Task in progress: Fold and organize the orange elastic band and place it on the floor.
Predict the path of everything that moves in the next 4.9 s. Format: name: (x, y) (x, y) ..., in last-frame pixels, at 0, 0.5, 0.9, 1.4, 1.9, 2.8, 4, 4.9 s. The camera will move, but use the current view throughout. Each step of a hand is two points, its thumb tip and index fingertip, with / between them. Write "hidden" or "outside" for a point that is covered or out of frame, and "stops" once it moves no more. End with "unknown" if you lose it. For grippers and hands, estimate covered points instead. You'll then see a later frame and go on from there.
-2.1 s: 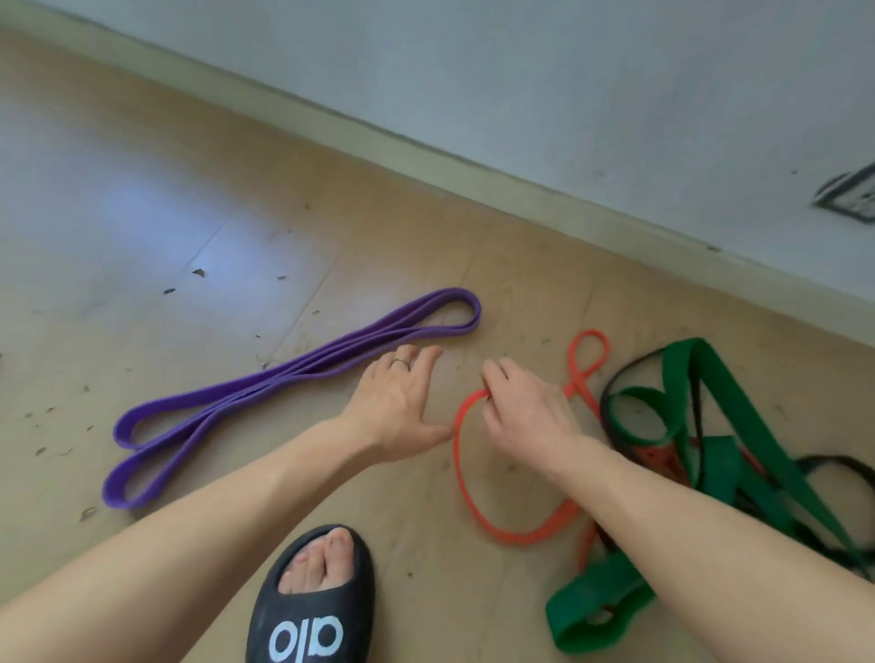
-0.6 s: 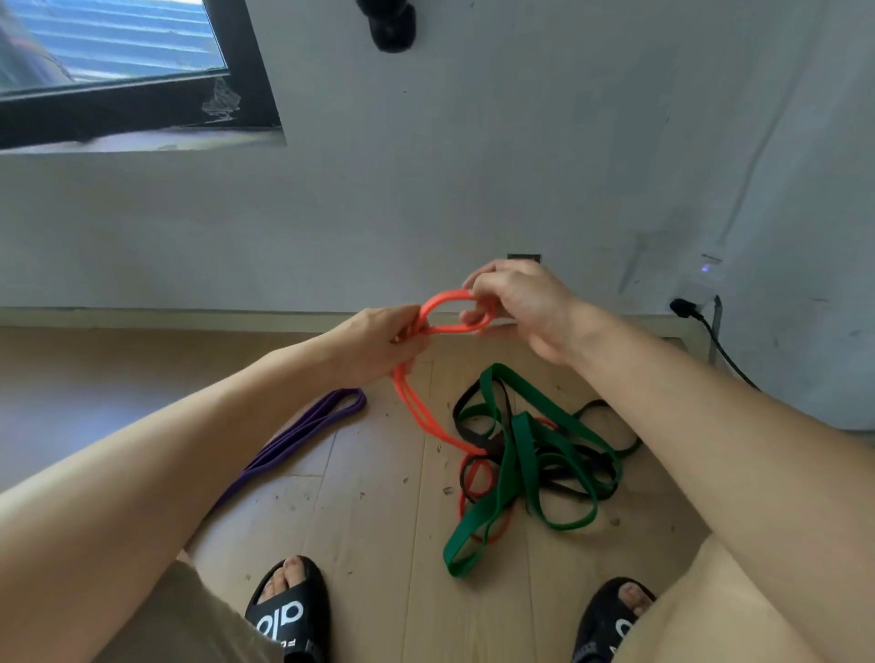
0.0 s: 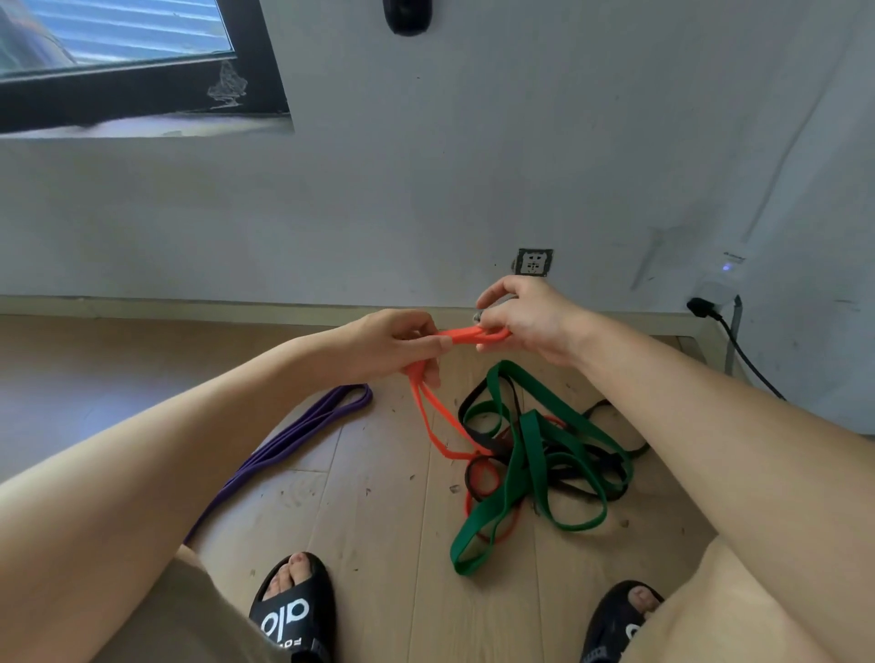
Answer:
orange elastic band: (424, 385) (423, 391) (452, 361) (425, 312) (373, 386) (400, 283) (384, 360) (402, 400)
left hand: (450, 340)/(439, 356) (457, 339)/(447, 350) (463, 339)/(465, 346) (426, 235)/(430, 260) (450, 300)/(437, 318) (409, 201)/(388, 243) (380, 376)/(375, 367) (420, 391)/(437, 368)
right hand: (479, 326)/(477, 312) (450, 290)/(438, 314) (445, 239)/(447, 246) (549, 191)/(547, 204) (459, 206)/(424, 235) (510, 270)/(504, 296) (448, 324)/(443, 335) (455, 358)/(445, 362)

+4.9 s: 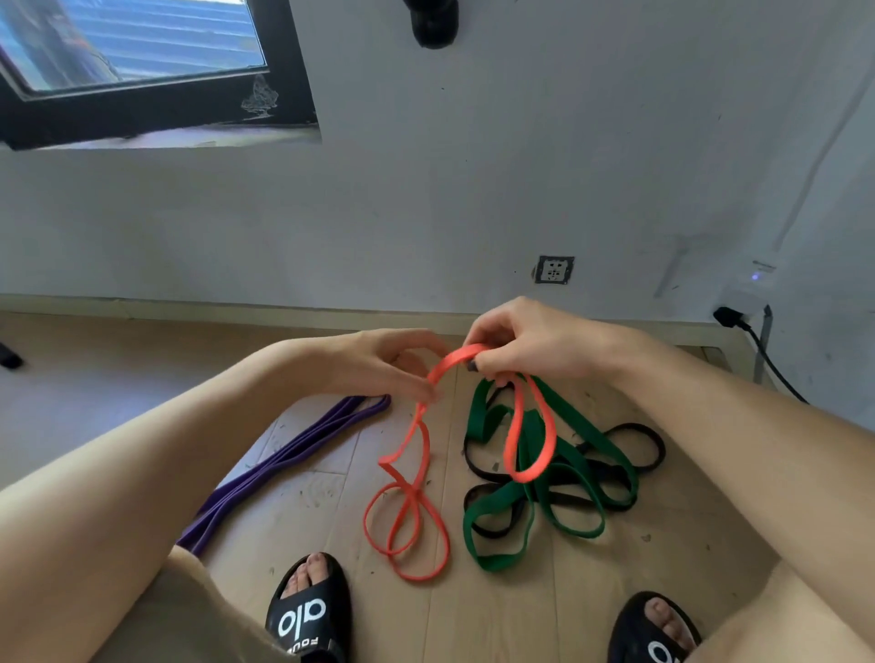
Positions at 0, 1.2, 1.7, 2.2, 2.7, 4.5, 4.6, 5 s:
orange elastic band: (424, 403) (386, 404) (380, 410) (407, 412) (400, 396) (398, 373) (402, 366) (408, 380)
left hand: (442, 395)/(458, 373) (415, 353)/(421, 377) (436, 345)/(427, 375) (460, 330)/(448, 366) (438, 344)/(435, 374) unknown
right hand: (477, 363)/(467, 367) (493, 366)/(487, 369) (476, 344)/(487, 386) (449, 296)/(439, 355) (480, 294)/(527, 327) (457, 324)/(491, 348) (470, 318)/(497, 350) (453, 317)/(489, 355)

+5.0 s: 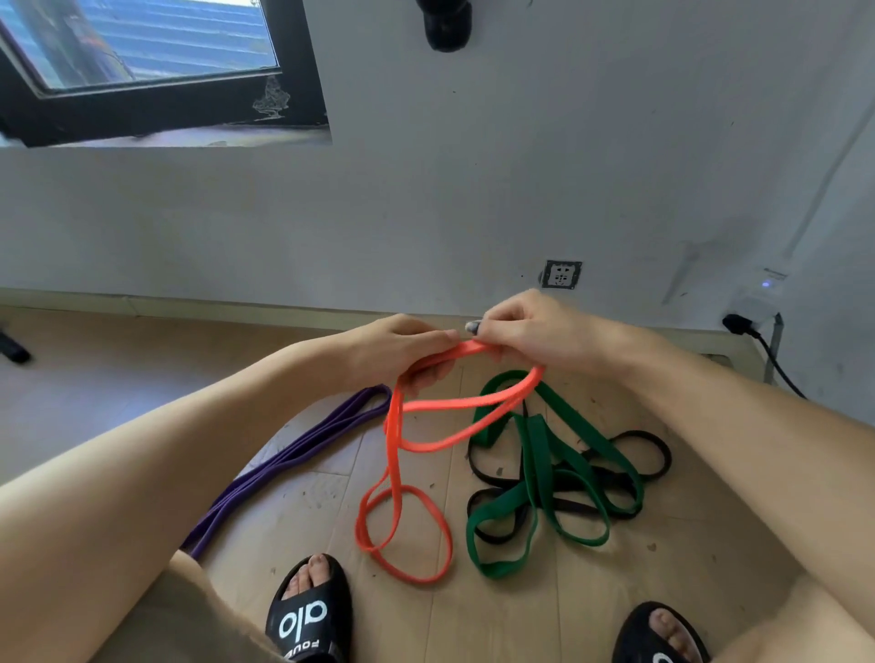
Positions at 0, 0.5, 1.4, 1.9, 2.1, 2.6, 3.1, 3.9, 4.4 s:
orange elastic band: (417, 383) (456, 354) (455, 345) (456, 341) (460, 335) (492, 340) (491, 339) (491, 351) (522, 363)
left hand: (462, 334)/(436, 379) (469, 326)/(461, 372) (424, 336)/(416, 370) (456, 348)/(440, 380) unknown
right hand: (463, 320)/(499, 359) (449, 312)/(473, 370) (479, 326)/(515, 353) (457, 326)/(485, 363) (469, 314)/(499, 350) (472, 315)/(476, 363) (495, 325)/(511, 372) (456, 325)/(480, 367) (490, 312)/(485, 359)

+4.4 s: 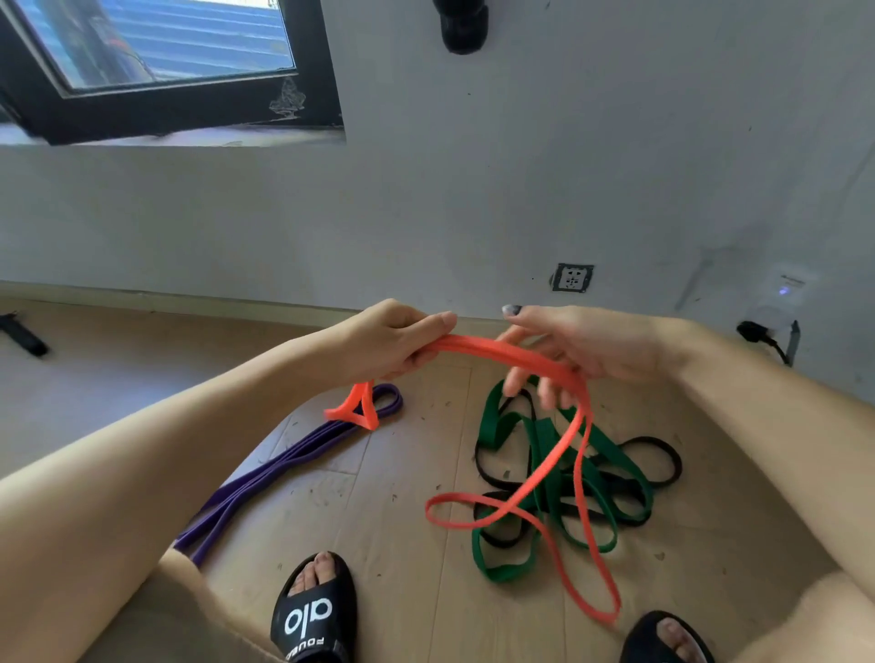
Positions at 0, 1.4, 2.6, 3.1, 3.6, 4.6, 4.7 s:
orange elastic band: (533, 366) (541, 362) (562, 375) (511, 434) (479, 360) (463, 326) (464, 331)
left hand: (455, 312)/(414, 358) (431, 367)/(419, 384) (359, 379)/(354, 362) (457, 365)/(458, 364) (390, 356)/(394, 360) (389, 332)/(387, 331) (380, 376)/(380, 370)
right hand: (502, 315)/(495, 362) (512, 333)/(532, 352) (550, 312)/(565, 331) (482, 372)/(475, 374) (515, 386)/(499, 375) (496, 353)/(489, 356) (491, 336)/(483, 334)

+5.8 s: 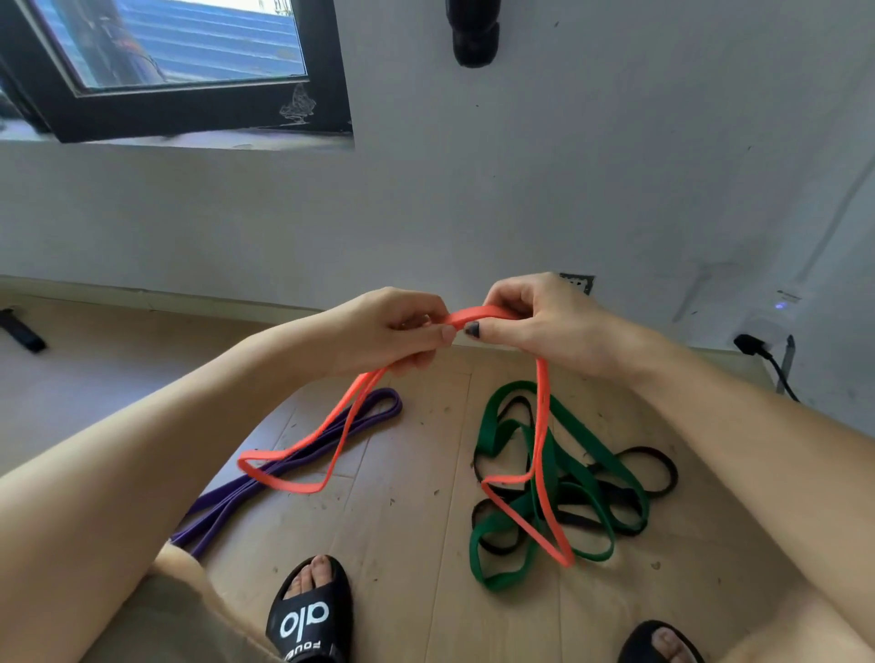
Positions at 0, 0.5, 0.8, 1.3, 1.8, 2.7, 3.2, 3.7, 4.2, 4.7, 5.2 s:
orange elastic band: (465, 317) (452, 330) (459, 304) (447, 319) (454, 390) (447, 384) (441, 378) (429, 382) (417, 417) (452, 407) (460, 399)
left hand: (452, 330)/(444, 349) (409, 354)/(402, 369) (448, 366)/(455, 361) (475, 380)/(497, 351) (487, 364)/(502, 349) (479, 352)/(479, 346) (474, 342)/(474, 340) (461, 356)/(462, 354) (466, 384)/(455, 354) (483, 387)/(469, 402) (467, 418)/(466, 419)
right hand: (466, 325)/(481, 336) (472, 339)/(478, 346) (456, 303)/(464, 319) (440, 291)/(448, 307) (430, 241)/(454, 254) (483, 233)/(481, 245) (488, 236)/(493, 246) (497, 259)/(486, 242) (400, 328)/(411, 307) (426, 290)/(474, 293) (484, 257)/(539, 289)

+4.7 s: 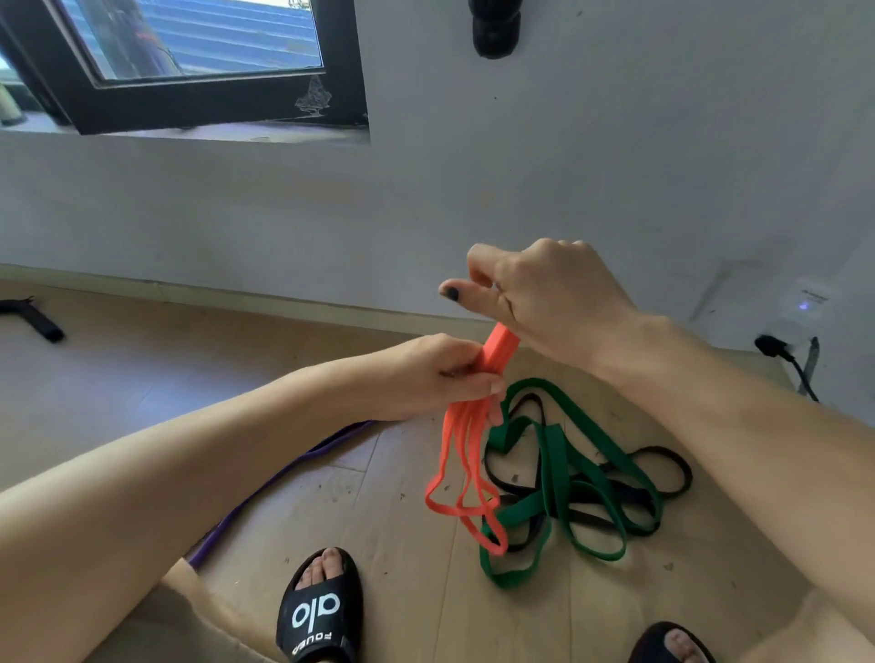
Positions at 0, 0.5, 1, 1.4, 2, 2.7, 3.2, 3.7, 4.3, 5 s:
orange elastic band: (472, 403) (479, 395) (461, 370) (460, 366) (443, 354) (462, 376) (455, 368) (466, 345) (485, 320) (492, 268)
left hand: (503, 383)/(487, 398) (485, 414)/(483, 416) (473, 397)/(467, 399) (469, 384)/(465, 388) (463, 367)/(455, 371) (467, 368)/(469, 375) (448, 394)/(440, 388) (431, 405)/(447, 392) (452, 378)/(462, 375) (461, 335)/(471, 325)
right hand: (448, 284)/(495, 288) (507, 251)/(562, 284) (509, 249)/(550, 280) (520, 240)/(564, 276) (526, 242)/(568, 274) (440, 332)/(446, 317) (466, 369)/(476, 377) (477, 340)/(483, 353) (499, 310)/(505, 326) (510, 264)/(509, 284)

